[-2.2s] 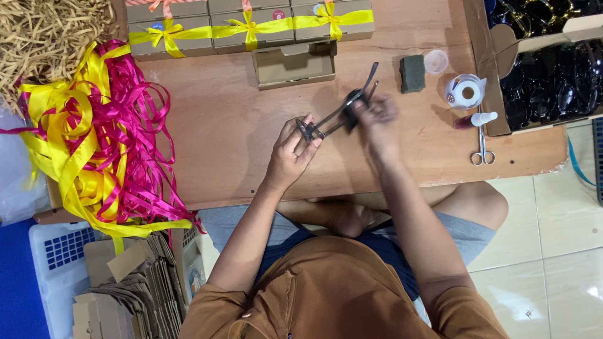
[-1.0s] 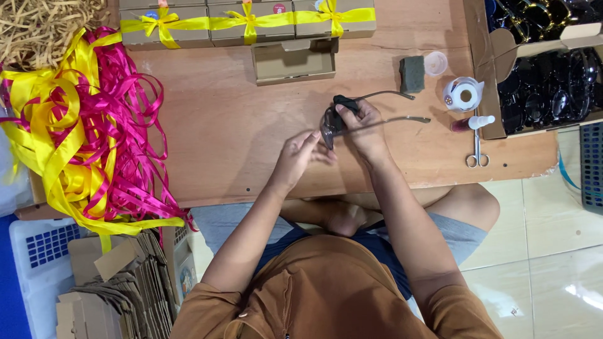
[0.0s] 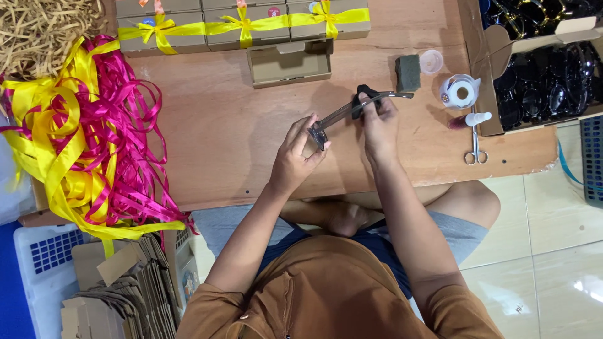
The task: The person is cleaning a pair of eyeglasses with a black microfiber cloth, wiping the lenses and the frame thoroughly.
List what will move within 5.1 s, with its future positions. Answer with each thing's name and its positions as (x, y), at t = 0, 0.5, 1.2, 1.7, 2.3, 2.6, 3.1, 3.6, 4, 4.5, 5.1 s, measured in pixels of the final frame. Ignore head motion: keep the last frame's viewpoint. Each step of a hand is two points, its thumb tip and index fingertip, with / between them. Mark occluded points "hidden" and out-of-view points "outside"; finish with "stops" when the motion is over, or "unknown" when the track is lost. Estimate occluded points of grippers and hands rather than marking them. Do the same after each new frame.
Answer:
brown-framed eyeglasses: (322, 130) (317, 134) (300, 127) (301, 125) (309, 123) (308, 124) (302, 127) (306, 139) (321, 133) (336, 124) (336, 122)
black microfiber cloth: (364, 101) (375, 95) (337, 133) (317, 139) (321, 129) (318, 129) (335, 130) (324, 128) (336, 124) (353, 115) (356, 119)
right hand: (362, 94)/(362, 99) (374, 89)/(378, 95) (336, 131)/(344, 125) (329, 146)/(317, 129) (330, 137)/(320, 127) (332, 143)/(317, 132) (346, 134)/(341, 128) (342, 129)/(336, 131) (353, 123)/(347, 127) (371, 116)/(364, 119) (373, 116)/(365, 117)

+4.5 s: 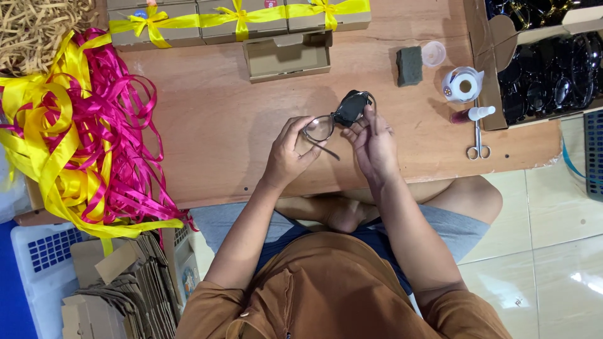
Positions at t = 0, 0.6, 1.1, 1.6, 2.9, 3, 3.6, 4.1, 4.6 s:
brown-framed eyeglasses: (334, 117) (335, 115) (336, 115) (336, 112) (307, 102) (303, 102) (307, 98) (306, 93) (302, 86)
black microfiber cloth: (352, 108) (356, 112) (363, 107) (336, 118) (405, 97) stops
left hand: (326, 144)/(314, 117) (325, 141)/(313, 116) (327, 141)/(315, 117) (329, 136)/(315, 113) (294, 129)/(282, 102) (289, 127)/(280, 101) (289, 120)/(282, 88) (282, 109)/(273, 79) (269, 96)/(271, 79)
right hand: (371, 109)/(363, 112) (373, 109)/(365, 110) (373, 105)/(369, 106) (370, 112)/(347, 119) (398, 107)/(416, 87) (373, 106)/(390, 81) (346, 90)/(341, 81) (347, 90)/(342, 81) (341, 93)/(339, 79)

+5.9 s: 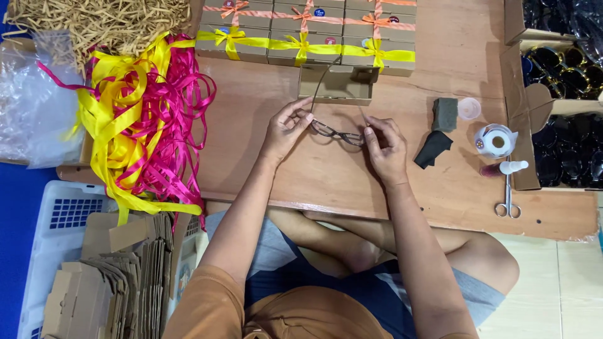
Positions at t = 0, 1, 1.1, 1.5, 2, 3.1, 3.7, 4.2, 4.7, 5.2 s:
brown-framed eyeglasses: (336, 134) (339, 135) (339, 133) (340, 128) (338, 127) (352, 114) (329, 109) (331, 107) (332, 113) (330, 115)
black microfiber cloth: (433, 149) (433, 149) (433, 149) (433, 149) (433, 149) (433, 149) (429, 138) (402, 124) (359, 111) (343, 105)
left hand: (311, 117)/(310, 97) (315, 123)/(323, 114) (313, 121)/(321, 112) (316, 126)/(320, 108) (314, 117)/(316, 108) (341, 122)/(344, 112) (321, 109)/(326, 111) (323, 110)/(328, 107) (340, 120)/(341, 120) (327, 127)/(334, 126)
right hand: (367, 129)/(366, 118) (369, 133)/(373, 104) (370, 135)/(372, 107) (369, 131)/(372, 106) (369, 133)/(363, 123) (386, 114)/(376, 115) (415, 131)/(436, 128) (408, 131)/(411, 129) (355, 122)/(356, 121) (334, 111)/(338, 111)

